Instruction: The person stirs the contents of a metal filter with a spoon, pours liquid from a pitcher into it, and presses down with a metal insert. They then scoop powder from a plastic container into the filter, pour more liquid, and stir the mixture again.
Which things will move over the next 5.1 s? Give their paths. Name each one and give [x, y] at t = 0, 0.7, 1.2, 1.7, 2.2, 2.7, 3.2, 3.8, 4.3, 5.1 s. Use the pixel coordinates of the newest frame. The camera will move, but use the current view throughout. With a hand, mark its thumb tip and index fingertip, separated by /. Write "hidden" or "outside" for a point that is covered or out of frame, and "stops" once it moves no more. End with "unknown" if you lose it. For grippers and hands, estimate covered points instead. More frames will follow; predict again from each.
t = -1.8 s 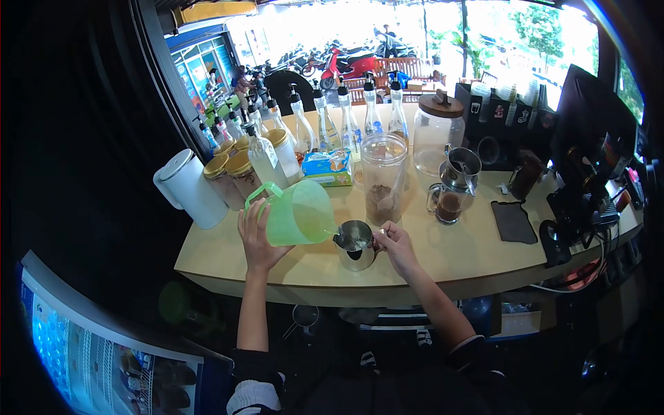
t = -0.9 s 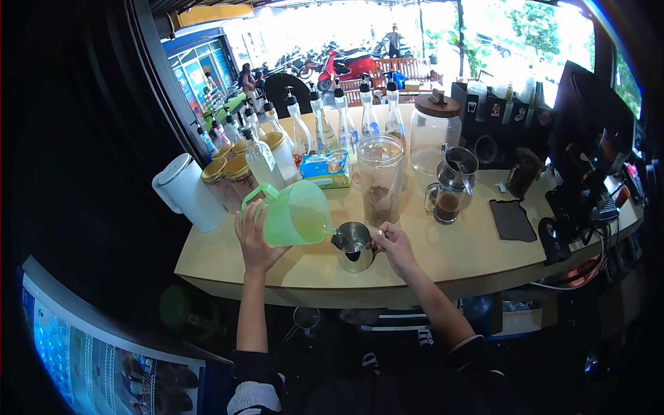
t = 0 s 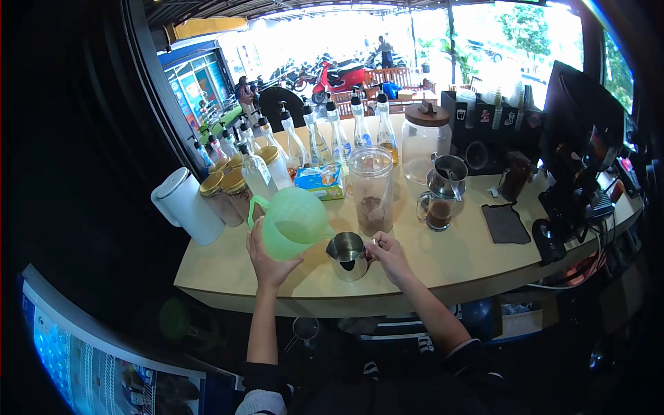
small steel pitcher: [348, 255] [347, 255] [371, 255] [474, 231] [508, 171] [497, 151] [479, 136] [473, 132] [470, 133] [487, 138]
metal spoon: [450, 177] [450, 177] [450, 177] [450, 177] [451, 186] [446, 172] [439, 156] stops
left hand: [300, 250]/[262, 216] [309, 248]/[268, 228] [297, 258]/[252, 251] [425, 222]/[420, 204] [455, 193]/[460, 177] [447, 171]/[453, 158] [433, 152]/[436, 144] [434, 152]/[438, 143] stops
right hand: [367, 239]/[372, 244] [367, 239]/[371, 244] [392, 237]/[394, 244] [488, 217]/[491, 220] [518, 163]/[525, 167] [505, 142]/[512, 146] [482, 127]/[493, 130] [472, 126]/[482, 127] [466, 129]/[476, 129] [486, 135]/[499, 135]

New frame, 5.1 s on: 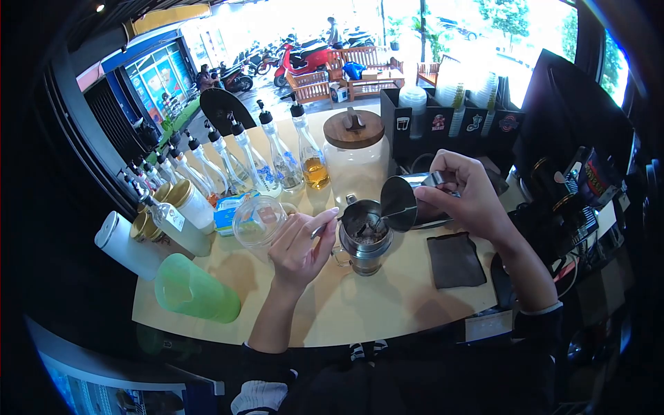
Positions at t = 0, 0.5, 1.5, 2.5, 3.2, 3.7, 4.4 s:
small steel pitcher: [413, 201] [415, 190] [423, 188] [408, 222] stops
metal coffee filter: [365, 230] [365, 230] [365, 230] [365, 230] [365, 230] [365, 228] [356, 219]
metal spoon: [336, 221] [332, 230] [341, 228] [351, 236] [377, 235] [377, 231] [388, 214]
left hand: [332, 215]/[333, 204] [330, 224]/[332, 214] [342, 226]/[342, 214] [346, 238]/[350, 227] [380, 249]/[358, 226] [384, 246]/[350, 208] [364, 245]/[349, 191]
right hand: [416, 189]/[440, 186] [416, 173]/[435, 171] [431, 168]/[447, 174] [427, 211]/[431, 216] [392, 253]/[384, 228] [386, 248]/[385, 234] [423, 198]/[409, 198]

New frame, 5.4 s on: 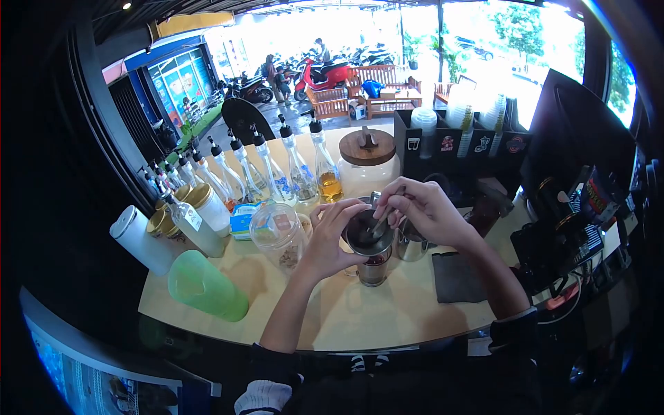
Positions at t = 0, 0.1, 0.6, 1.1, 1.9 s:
metal spoon: [381, 220] [381, 215] [389, 214] [400, 217] [432, 255]
left hand: [372, 257]/[366, 204] [371, 255]/[362, 203] [374, 255]/[365, 202] [377, 254]/[364, 201] [377, 238]/[350, 200]
right hand: [392, 196]/[382, 201] [401, 191]/[391, 196] [406, 185]/[397, 194] [424, 187]/[413, 193] [448, 254]/[441, 251]

